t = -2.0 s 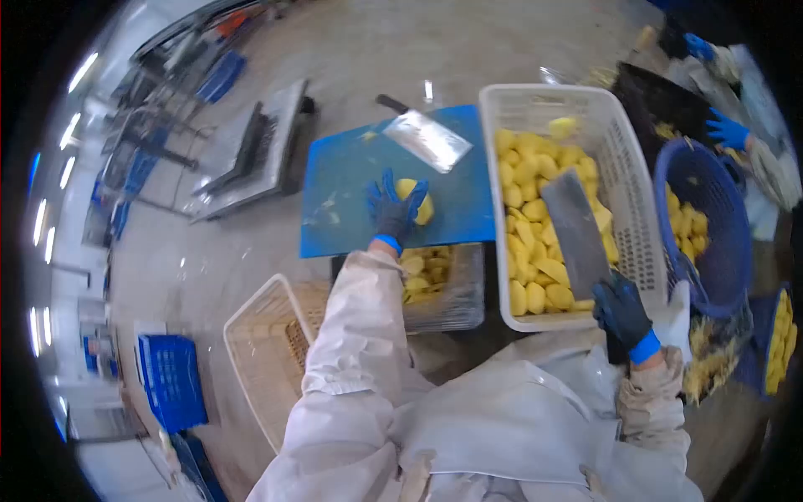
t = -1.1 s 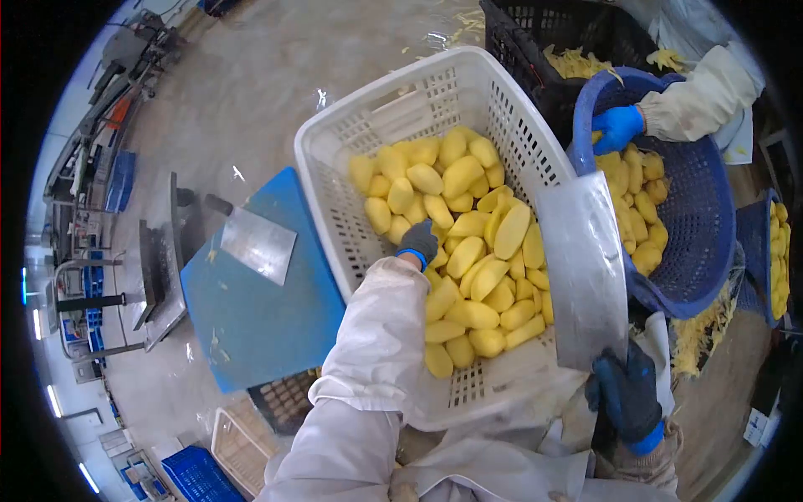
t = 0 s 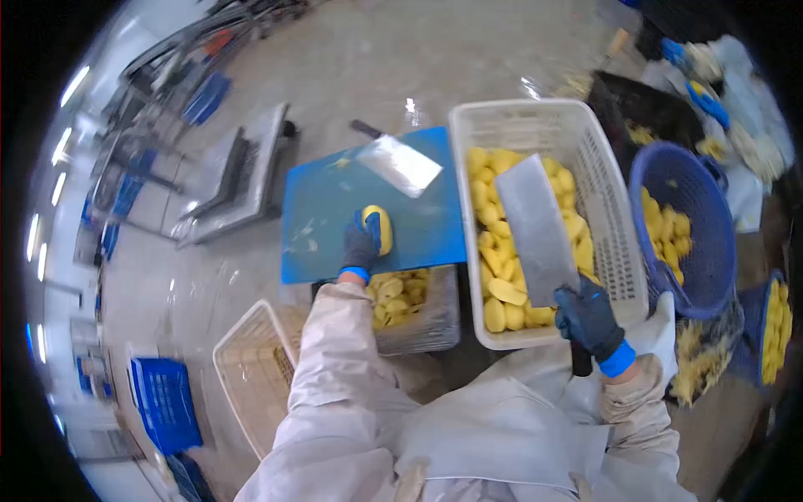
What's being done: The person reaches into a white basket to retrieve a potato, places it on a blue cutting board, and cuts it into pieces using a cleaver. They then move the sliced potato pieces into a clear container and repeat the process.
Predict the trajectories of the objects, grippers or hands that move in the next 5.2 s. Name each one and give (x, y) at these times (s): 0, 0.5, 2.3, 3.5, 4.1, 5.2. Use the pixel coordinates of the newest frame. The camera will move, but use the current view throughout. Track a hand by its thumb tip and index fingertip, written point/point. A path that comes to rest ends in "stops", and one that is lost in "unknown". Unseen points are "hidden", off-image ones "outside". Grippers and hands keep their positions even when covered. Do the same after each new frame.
large steel cleaver: (542, 241) (370, 239) (571, 250) (647, 235) (637, 223) (383, 231)
peeled potato: (376, 230) (375, 235) (497, 278) hidden hidden hidden
peeled potato: hidden hidden hidden hidden (553, 226) (382, 232)
left hand: (374, 219)/(365, 209) (374, 245)/(361, 227) (492, 259)/(500, 237) (525, 224)/(524, 209) (559, 235)/(559, 224) (379, 236)/(363, 219)
right hand: (556, 293)/(555, 293) (386, 276)/(401, 268) (583, 292)/(578, 293) (654, 272)/(650, 277) (643, 266)/(639, 268) (399, 267)/(413, 255)

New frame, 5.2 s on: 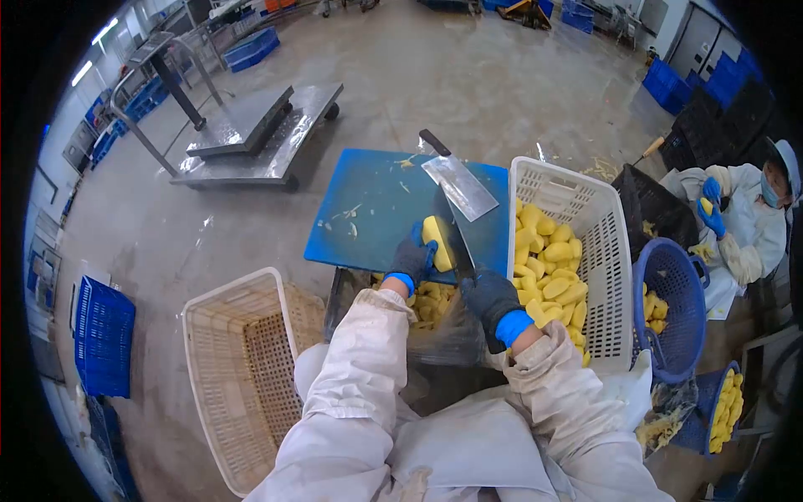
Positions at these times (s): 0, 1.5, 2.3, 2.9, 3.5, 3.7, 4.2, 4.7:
large steel cleaver: (455, 241) (525, 246) (636, 294) (631, 293) (567, 270) (495, 238) (463, 225) (463, 257)
peeled potato: (437, 242) (511, 257) hidden hidden hidden hidden hidden hidden
peeled potato: hidden hidden hidden hidden (453, 233) (448, 231) (444, 229) (476, 230)
left hand: (435, 244)/(421, 224) (449, 262)/(438, 238) (551, 264)/(547, 255) (538, 296)/(537, 283) (450, 236)/(442, 217) (442, 229)/(434, 216) (441, 231)/(434, 220) (426, 238)/(422, 226)
right hand: (464, 278)/(472, 272) (545, 291)/(549, 286) (637, 325)/(634, 331) (636, 327)/(637, 332) (576, 318)/(574, 315) (509, 287)/(512, 283) (471, 260)/(477, 261) (491, 305)/(492, 301)

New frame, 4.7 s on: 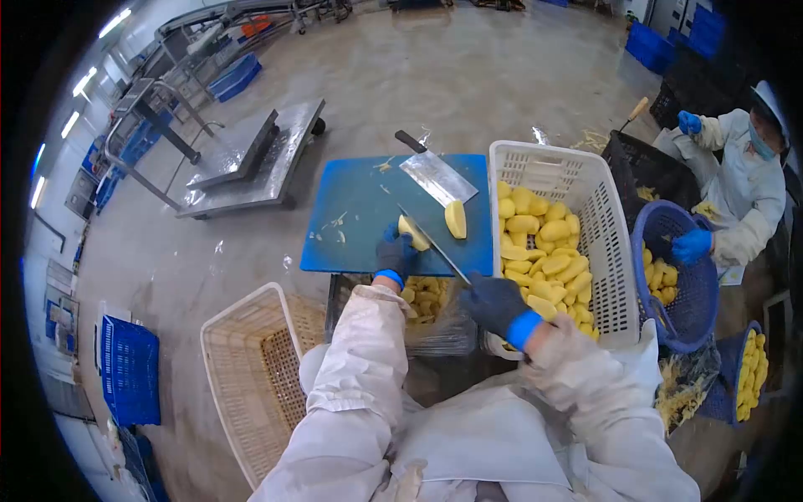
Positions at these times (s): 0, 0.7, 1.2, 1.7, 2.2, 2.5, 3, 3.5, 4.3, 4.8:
large steel cleaver: (437, 248) (565, 269) (623, 270) (614, 290) (608, 278) (560, 265) (405, 239) (384, 215) (569, 267) (560, 274)
long peeled potato: (556, 230) (556, 230) (556, 230) (556, 230) (545, 220) (407, 231) (389, 245) (390, 240) (415, 236) (415, 236)
left hand: (408, 235)/(403, 224) (443, 211)/(437, 195) (482, 278)/(485, 250) (545, 244)/(534, 220) (551, 215)/(541, 203) (413, 221)/(398, 209) (383, 232)/(378, 229) (387, 235)/(377, 231) (371, 245)/(376, 243) (383, 236)/(379, 231)
right hand: (469, 292)/(472, 288) (575, 307)/(573, 307) (625, 309)/(621, 309) (621, 325)/(624, 327) (615, 314)/(615, 318) (566, 310)/(565, 307) (416, 281)/(427, 275) (394, 251)/(405, 250) (578, 308)/(578, 303) (576, 313)/(573, 309)

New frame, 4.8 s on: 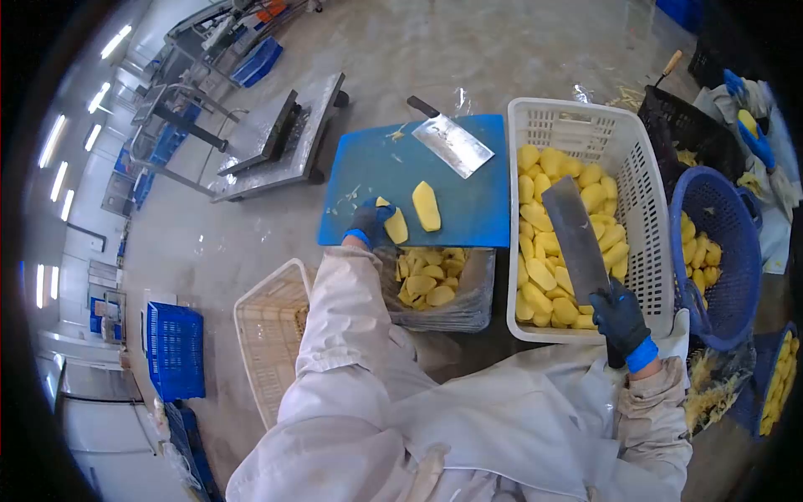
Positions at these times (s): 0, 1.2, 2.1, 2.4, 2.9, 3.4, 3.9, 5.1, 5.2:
large steel cleaver: (578, 248) (603, 227) (428, 291) (381, 297) (330, 271) (362, 270) (429, 318) (650, 264) (649, 260)
long peeled potato: (425, 206) (439, 211) (370, 292) (351, 280) (350, 275) (310, 277) (285, 257) hidden hidden
left hand: (393, 207)/(390, 202) (440, 203)/(432, 192) (362, 289)/(358, 267) (338, 278)/(330, 260) (342, 278)/(329, 265) (302, 281)/(291, 264) (274, 267)/(263, 248) (594, 205)/(589, 180) (600, 206)/(596, 178)
right hand: (594, 296)/(593, 291) (607, 274)/(607, 268) (452, 331)/(455, 324) (420, 355)/(433, 333) (375, 335)/(390, 320) (400, 336)/(415, 312) (460, 370)/(460, 352) (658, 304)/(663, 308) (659, 299)/(662, 301)

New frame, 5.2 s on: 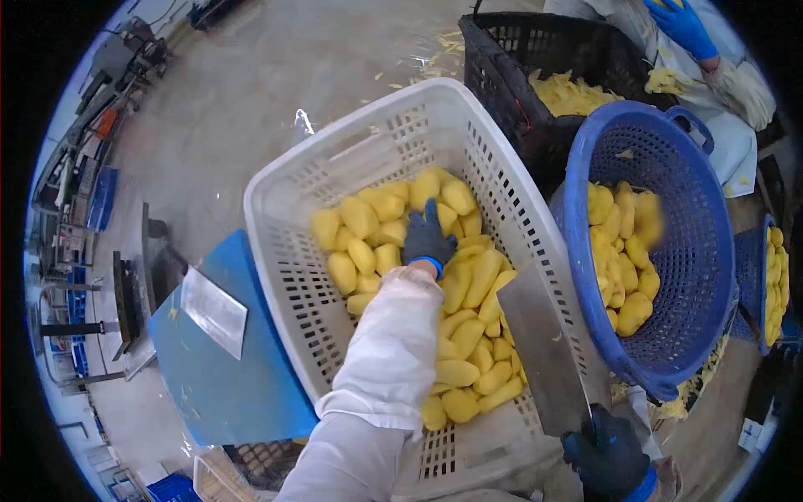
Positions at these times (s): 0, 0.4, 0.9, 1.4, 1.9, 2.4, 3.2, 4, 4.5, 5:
large steel cleaver: (546, 358) (538, 369) (239, 479) (207, 434) (191, 426) (399, 465) (585, 351) (585, 345) (577, 350) (558, 356)
large peeled potato: (440, 218) (363, 310) (221, 398) (208, 420) (205, 424) (214, 404) hidden hidden hidden hidden
peeled potato: hidden hidden hidden hidden hidden hidden (427, 250) (427, 250) (428, 251) (440, 288)
left hand: (452, 237)/(430, 201) (401, 313)/(324, 281) (228, 395)/(210, 380) (217, 404)/(202, 384) (218, 404)/(211, 387) (240, 380)/(204, 356) (495, 297)/(479, 257) (475, 289)/(476, 266) (448, 252)/(442, 238) (441, 288)/(431, 261)
right hand: (570, 437)/(579, 427) (559, 448)/(564, 437) outside (238, 468)/(247, 451) (230, 461)/(234, 449) outside/(459, 501) (584, 441)/(586, 431) (585, 444)/(588, 435) (576, 447)/(583, 437) (567, 451)/(575, 444)

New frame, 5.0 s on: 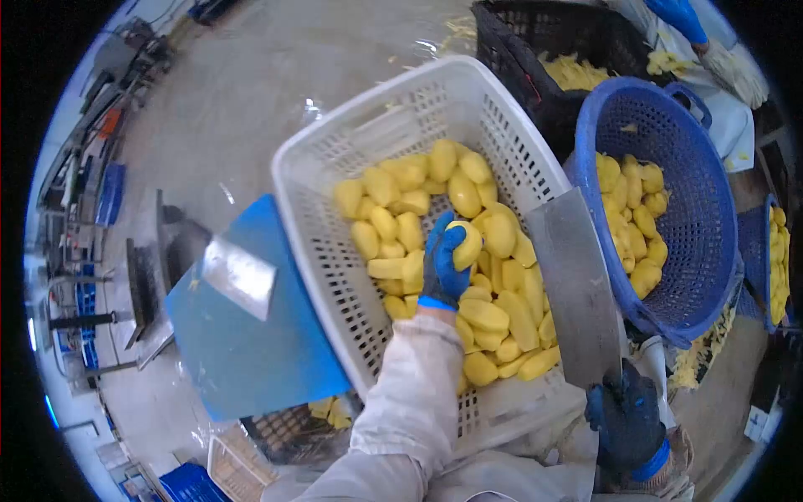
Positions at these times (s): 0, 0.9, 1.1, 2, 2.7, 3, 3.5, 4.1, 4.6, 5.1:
large steel cleaver: (578, 297) (251, 425) (256, 404) (250, 429) (586, 316) (577, 294) (507, 355) (231, 416) (225, 377) (230, 434)
peeled potato: (463, 245) (262, 367) (258, 377) (257, 368) hidden hidden hidden hidden hidden hidden
peeled potato: hidden hidden hidden hidden hidden hidden (282, 371) (247, 376) (248, 374) (246, 344)
left hand: (465, 244)/(455, 220) (255, 376)/(245, 359) (251, 384)/(242, 365) (255, 383)/(236, 374) (430, 271)/(410, 243) (454, 261)/(422, 239) (314, 382)/(259, 346) (239, 382)/(224, 367) (241, 385)/(224, 371) (239, 375)/(224, 360)
right hand: (593, 392)/(600, 385) (298, 465)/(308, 445) (295, 441)/(308, 421) (303, 469)/(313, 455) (592, 383)/(590, 378) (590, 380)/(593, 381) (532, 417)/(539, 407) (277, 455)/(288, 433) (262, 409)/(273, 392) (286, 474)/(284, 452)

